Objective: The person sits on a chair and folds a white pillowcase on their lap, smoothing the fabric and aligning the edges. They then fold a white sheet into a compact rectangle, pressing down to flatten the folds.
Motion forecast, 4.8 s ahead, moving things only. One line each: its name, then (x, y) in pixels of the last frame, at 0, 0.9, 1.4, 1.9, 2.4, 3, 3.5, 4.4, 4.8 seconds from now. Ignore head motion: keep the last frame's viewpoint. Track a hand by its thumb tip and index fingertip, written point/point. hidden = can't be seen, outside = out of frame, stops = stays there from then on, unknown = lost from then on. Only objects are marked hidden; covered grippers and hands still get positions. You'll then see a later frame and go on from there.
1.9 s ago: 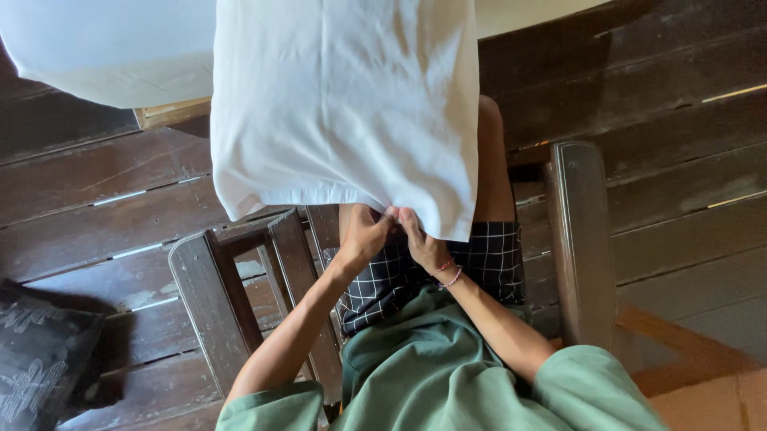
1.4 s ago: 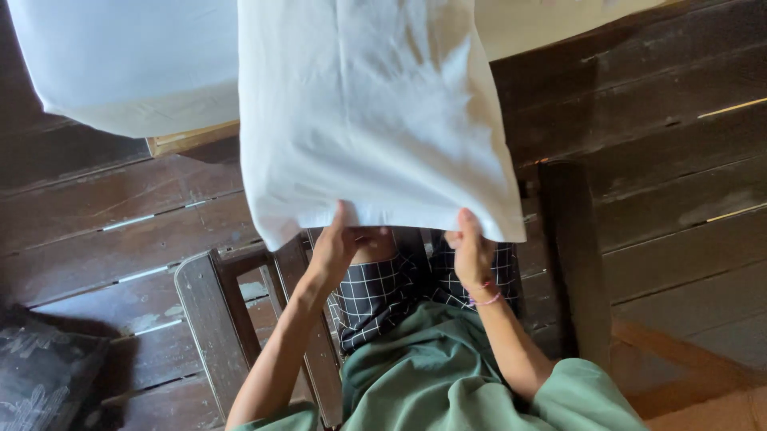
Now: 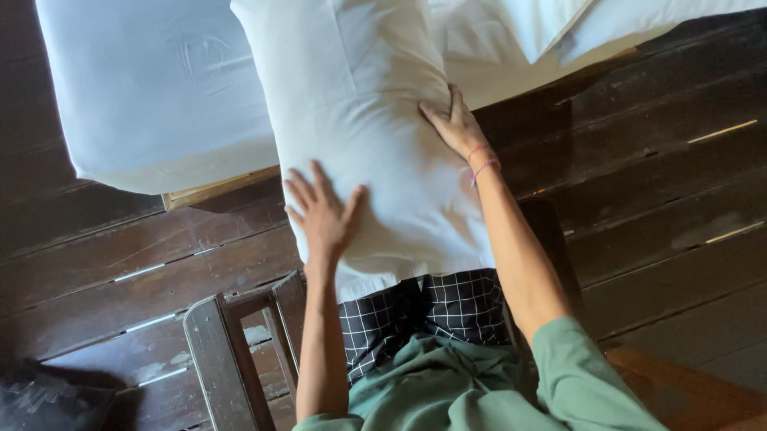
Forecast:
white pillow in a pillowcase: (372, 138) (422, 250) (403, 255) (441, 250) (409, 270) (409, 256) (405, 259) (427, 219) (417, 239)
left hand: (363, 184)/(312, 160) (379, 168)/(371, 135) (290, 191)/(262, 172) (304, 263)/(244, 235) (403, 263)/(389, 213) (308, 234)/(276, 210) (308, 236)/(276, 212) (430, 250)/(409, 207) (426, 252)/(408, 210)
right hand: (421, 105)/(445, 84) (495, 352)/(485, 349) (540, 242)/(541, 248) (635, 206)/(636, 214) (409, 319)/(409, 266) (440, 257)/(451, 205) (541, 226)/(546, 193) (457, 214)/(455, 164) (521, 177)/(520, 150)

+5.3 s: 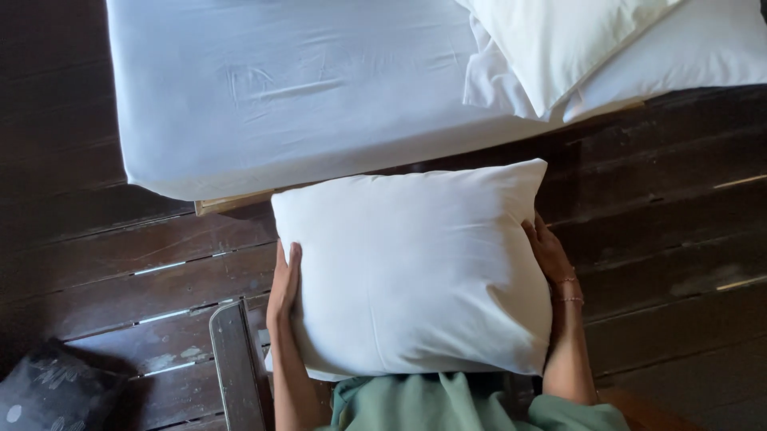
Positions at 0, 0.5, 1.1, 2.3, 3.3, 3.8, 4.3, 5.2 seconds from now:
white pillow in a pillowcase: (410, 273) (417, 264) (411, 247) (217, 72) stops
white pillowcase: (491, 81) (491, 81) (491, 81) (491, 81) (514, 46) (448, 163) (457, 193) (409, 226)
left hand: (298, 238)/(279, 231) (281, 233)/(288, 243) (278, 252)/(277, 236) (387, 144)/(355, 120) (363, 186)/(357, 179) (383, 183)/(342, 153) (389, 199)/(382, 201) (382, 169)/(380, 182)
right hand: (522, 214)/(528, 206) (544, 224)/(562, 202) (534, 326)/(554, 230) (400, 183)/(397, 167) (508, 80)/(502, 74) (475, 108)/(479, 98) (482, 155)/(487, 131) (423, 225)/(417, 217)

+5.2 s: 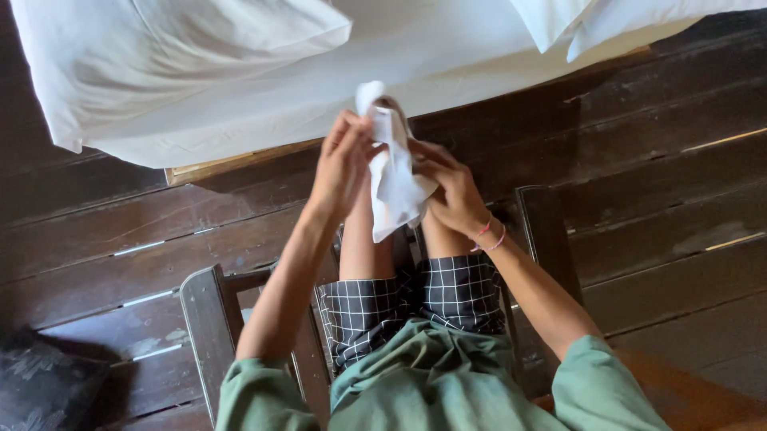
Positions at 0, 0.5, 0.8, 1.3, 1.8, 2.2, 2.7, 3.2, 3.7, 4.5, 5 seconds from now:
white pillowcase: (391, 165) (374, 154) (413, 147) (433, 164) (403, 200) (391, 202) (377, 158) (362, 162) (398, 203) (400, 193) (399, 195)
left hand: (365, 116)/(364, 132) (264, 143)/(285, 146) (306, 169)/(299, 153) (374, 212)/(369, 188) (382, 201)/(388, 202) (332, 177)/(345, 176) (237, 162)/(248, 166) (224, 162)/(239, 172) (312, 245)/(315, 247) (382, 256)/(386, 249) (385, 254)/(385, 248)
right hand: (417, 184)/(410, 175) (466, 135)/(456, 127) (501, 133)/(494, 127) (452, 166)/(450, 161) (412, 218)/(414, 217) (423, 204)/(420, 193) (477, 137)/(473, 129) (542, 118)/(527, 123) (497, 219)/(504, 228) (410, 242)/(414, 237) (410, 245)/(413, 241)

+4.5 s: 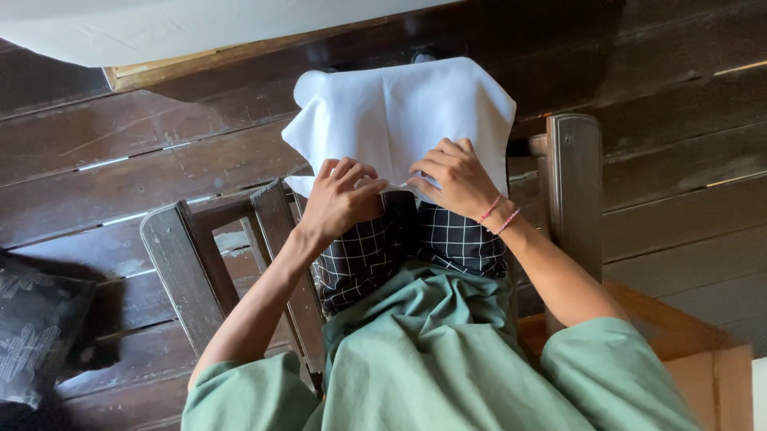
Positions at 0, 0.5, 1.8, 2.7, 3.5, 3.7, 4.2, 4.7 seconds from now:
white pillowcase: (401, 122) (400, 124) (401, 132) (426, 136) (393, 130) (393, 128) (398, 124) (403, 122)
left hand: (377, 194)/(382, 187) (380, 191)/(380, 186) (393, 209)/(387, 212) (387, 205)/(366, 206) (285, 161)/(275, 158) (285, 168)/(281, 157) (311, 167)/(307, 161) (344, 170)/(333, 143)
right hand: (409, 179)/(413, 173) (408, 182)/(412, 178) (431, 152)/(431, 155) (540, 88)/(533, 93) (470, 165)/(459, 133) (475, 163)/(457, 140) (494, 131)/(494, 120) (489, 127)/(498, 123)

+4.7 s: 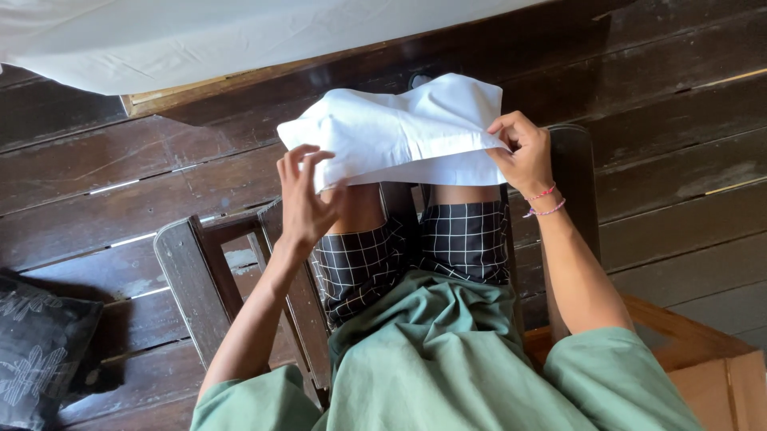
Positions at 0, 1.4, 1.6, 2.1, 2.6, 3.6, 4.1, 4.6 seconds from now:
white pillowcase: (398, 134) (400, 123) (399, 124) (398, 138) (393, 122) (388, 118) (386, 124) (395, 132)
left hand: (342, 181)/(331, 156) (267, 157)/(265, 150) (265, 147)/(263, 147) (235, 145)/(254, 148) (240, 152)/(250, 122) (236, 151)/(224, 137) (245, 139)/(246, 142) (257, 151)/(259, 152)
right hand: (481, 136)/(490, 132) (530, 115)/(528, 104) (531, 114)/(531, 113) (545, 105)/(533, 114) (513, 130)/(533, 109) (536, 114)/(543, 128) (516, 112)/(522, 112) (544, 100)/(534, 104)

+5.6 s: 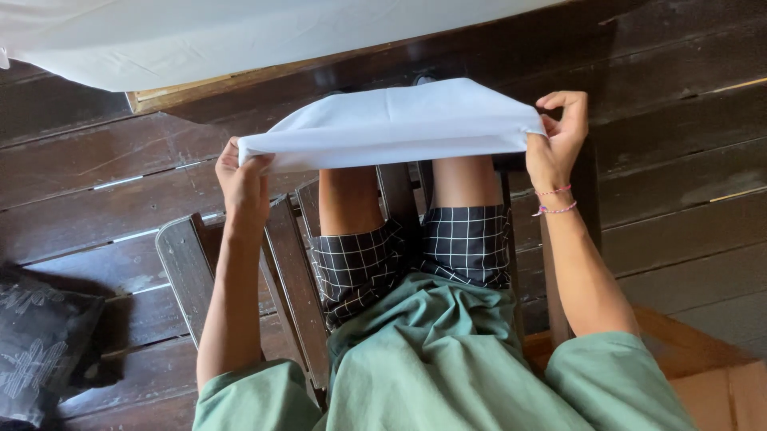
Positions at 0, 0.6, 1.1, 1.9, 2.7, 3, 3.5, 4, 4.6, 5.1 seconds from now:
left hand: (269, 156)/(256, 148) (250, 148)/(243, 138) (258, 136)/(267, 139) (235, 135)/(252, 138) (233, 134)/(256, 125) (274, 155)/(255, 136) (256, 158)/(210, 119) (256, 138)/(253, 137) (237, 145)/(245, 152) (262, 159)/(266, 126)
right hand: (531, 116)/(545, 111) (537, 127)/(548, 126) (532, 108)/(540, 109) (563, 104)/(569, 103) (553, 108)/(563, 91) (521, 128)/(540, 106) (534, 117)/(551, 110) (526, 120)/(530, 119) (543, 112)/(534, 126) (512, 142)/(528, 121)

